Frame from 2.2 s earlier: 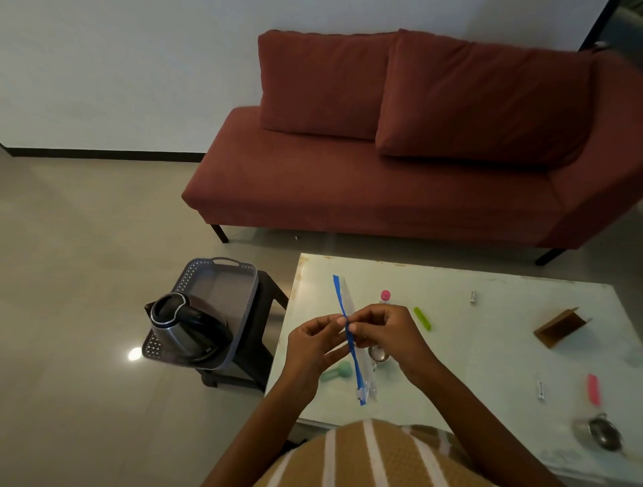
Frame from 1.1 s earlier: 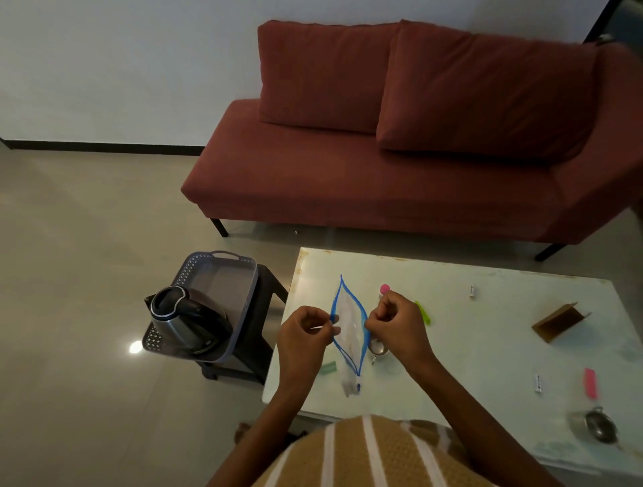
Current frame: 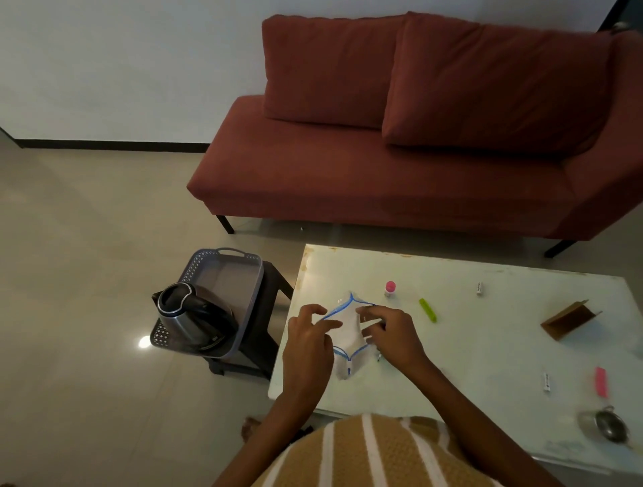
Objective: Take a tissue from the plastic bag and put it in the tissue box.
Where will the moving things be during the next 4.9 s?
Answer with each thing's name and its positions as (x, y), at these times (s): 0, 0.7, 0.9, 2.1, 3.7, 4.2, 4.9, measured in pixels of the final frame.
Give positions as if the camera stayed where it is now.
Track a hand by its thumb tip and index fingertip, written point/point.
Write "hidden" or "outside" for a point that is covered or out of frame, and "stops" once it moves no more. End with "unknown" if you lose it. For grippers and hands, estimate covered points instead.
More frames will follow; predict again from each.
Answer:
clear zip bag with blue seal: (348, 334) (344, 330) (343, 329) (344, 328) (355, 312) (325, 316) (278, 320)
white tissues: (347, 329) (343, 327) (341, 318) (343, 320) (355, 307) (373, 297) (423, 288)
left hand: (324, 330)/(339, 318) (338, 326)/(335, 327) (341, 325)/(338, 326) (337, 320)/(337, 322) (307, 313)/(318, 313) (278, 314)/(284, 304) (251, 313)/(246, 308)
right hand: (374, 325)/(359, 309) (357, 326)/(347, 319) (339, 320)/(344, 325) (352, 322)/(347, 324) (388, 284)/(380, 287) (398, 293)/(397, 289) (439, 277)/(446, 273)

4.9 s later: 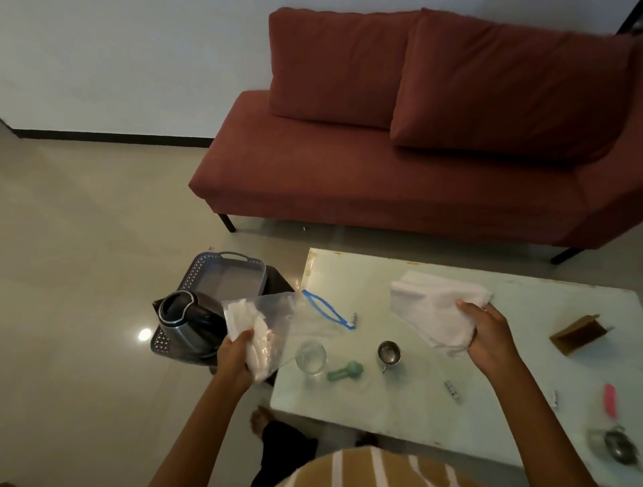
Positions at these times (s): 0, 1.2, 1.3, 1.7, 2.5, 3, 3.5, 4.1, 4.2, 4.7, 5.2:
clear zip bag with blue seal: (281, 329) (324, 301) stops
white tissues: (437, 309) (377, 310) (377, 306) (381, 328) (389, 366) (434, 361) (484, 326) (531, 349) (540, 360) (570, 342) (559, 342)
left hand: (256, 331)/(251, 324) (330, 268)/(346, 282) (333, 257)/(356, 274) (374, 315)/(371, 303) (353, 376)/(363, 365) (422, 350)/(436, 359) (525, 345)/(500, 327) (551, 347)/(551, 338) (560, 344)/(566, 341) (584, 355)/(589, 355) (559, 358)/(568, 358)
right hand: (455, 299)/(461, 293) (384, 282)/(382, 268) (387, 280)/(386, 265) (414, 326)/(413, 301) (428, 401)/(424, 381) (511, 381)/(505, 385) outside/(563, 321) (590, 348)/(584, 335) (598, 354)/(590, 344) (621, 327)/(617, 333) (595, 324)/(609, 332)

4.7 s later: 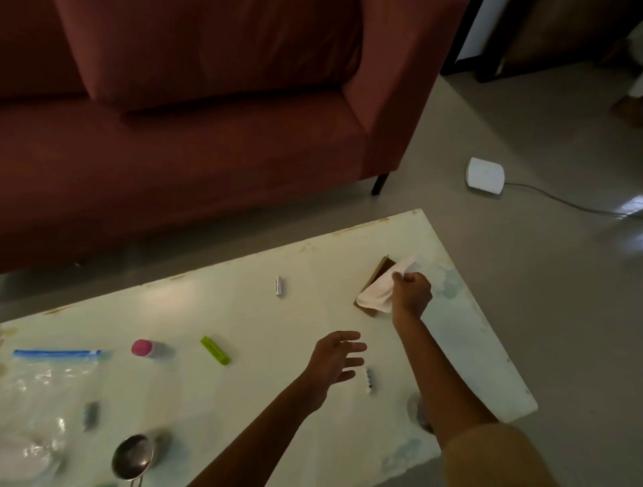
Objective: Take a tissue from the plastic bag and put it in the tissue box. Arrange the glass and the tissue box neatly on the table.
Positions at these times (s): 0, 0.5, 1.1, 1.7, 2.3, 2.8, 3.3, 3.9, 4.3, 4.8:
white tissues: (385, 287) (381, 288) (399, 283) (399, 283) (399, 283) (399, 283) (396, 278) (302, 256) (256, 275) (255, 279)
brown wooden tissue holder: (376, 283) (376, 283) (376, 283) (376, 283) (376, 283) (376, 283) (383, 276) (289, 263) (249, 278) (250, 281)
clear drinking glass: outside outside outside outside outside (191, 307) (213, 292) (210, 290) stops
left hand: (354, 342)/(363, 335) (341, 350)/(350, 344) (219, 409)/(230, 388) outside (38, 463)/outside (211, 317)/(177, 281) (232, 301)/(205, 268) (230, 302)/(192, 266) (216, 302)/(185, 278) (217, 303)/(187, 279)
right hand: (397, 272)/(399, 279) (383, 272)/(399, 274) (256, 378)/(249, 379) (133, 475)/(124, 478) (226, 391)/(216, 390) (323, 300)/(344, 296) (355, 284)/(392, 295) (277, 281)/(299, 272) (239, 297)/(263, 284) (238, 303)/(269, 279)

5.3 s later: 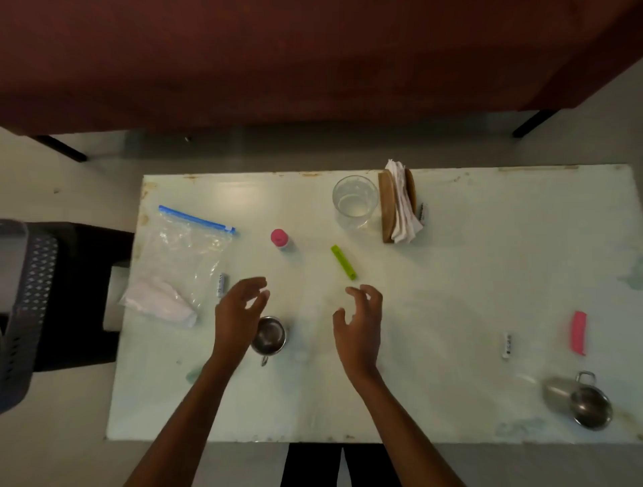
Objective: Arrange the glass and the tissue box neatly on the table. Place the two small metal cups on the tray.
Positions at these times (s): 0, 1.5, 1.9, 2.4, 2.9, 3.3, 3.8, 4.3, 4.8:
small steel cup: (268, 336) (415, 355) (438, 365) (375, 443) outside outside outside outside outside
small steel cup: (590, 406) (590, 406) (580, 390) (530, 420) outside outside outside outside outside
left hand: (266, 292)/(267, 282) (426, 385)/(412, 322) (454, 401)/(435, 327) outside/(369, 376) outside outside outside outside outside
right hand: (340, 311)/(345, 290) (562, 414)/(588, 388) (559, 399)/(586, 371) (492, 457)/(503, 366) outside outside outside outside outside

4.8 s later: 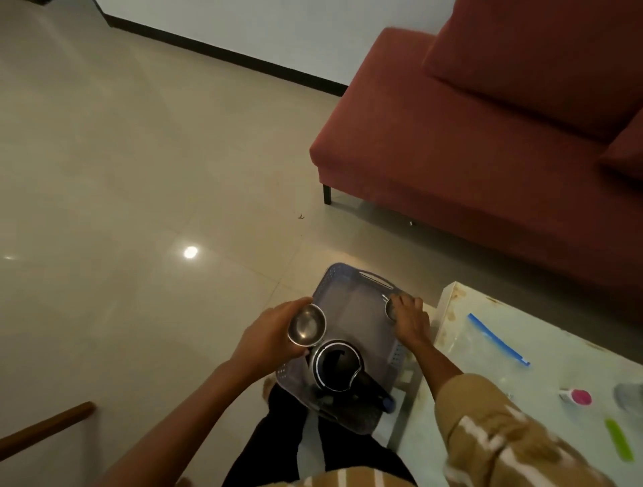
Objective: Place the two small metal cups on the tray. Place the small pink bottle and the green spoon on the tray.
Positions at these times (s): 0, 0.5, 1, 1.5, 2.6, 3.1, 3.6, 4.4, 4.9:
small steel cup: (306, 325) (305, 309) (321, 308) (367, 314) (382, 333) (387, 334) stops
left hand: (311, 347)/(311, 295) (312, 328)/(311, 279) (329, 325)/(330, 280) (351, 315)/(362, 271) (335, 334)/(339, 317) (334, 340)/(337, 323) (357, 348)/(365, 331) outside outside/(593, 484)
right hand: (396, 321)/(393, 294) (388, 313)/(384, 293) (369, 297)/(363, 294) (382, 320)/(379, 324) (397, 314)/(395, 320) (402, 323)/(399, 320) (408, 338)/(403, 340) outside (611, 478)/(598, 469)

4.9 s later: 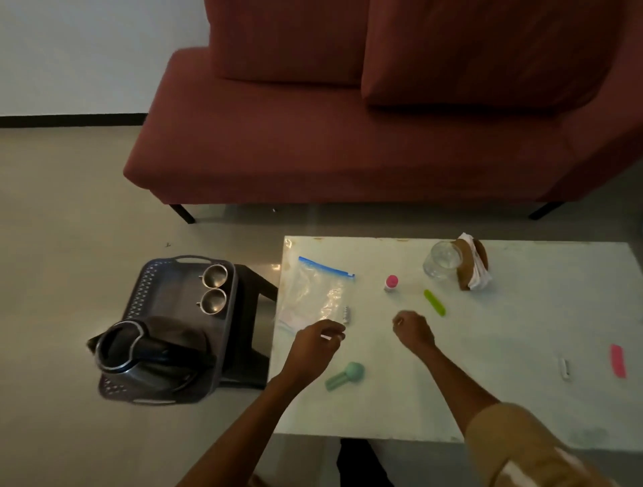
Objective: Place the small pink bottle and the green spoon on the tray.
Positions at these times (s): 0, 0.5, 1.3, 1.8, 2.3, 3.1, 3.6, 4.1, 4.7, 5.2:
small bottle with pink cap: (392, 283) (359, 308) (301, 353) (278, 372) (154, 401) (94, 353) (119, 335) (131, 324) (214, 297) (228, 305)
mint green spoon: (347, 376) (347, 376) (347, 376) (333, 365) (209, 373) (195, 319) (200, 320) (176, 317) stops
left hand: (338, 336)/(344, 331) (333, 323)/(345, 316) (317, 352)/(309, 345) (288, 373)/(279, 365) (112, 445)/(104, 428) (19, 370)/(6, 352) (66, 327)/(60, 309) (70, 315)/(77, 293) (88, 309)/(97, 288) (56, 315)/(66, 301)
right hand: (398, 327)/(393, 326) (385, 297)/(377, 294) (356, 358)/(348, 351) (337, 380)/(343, 368) (203, 400)/(213, 377) (191, 334)/(201, 323) (213, 320)/(204, 330) (100, 292)/(92, 283) (168, 288)/(171, 283) (199, 289)/(201, 277)

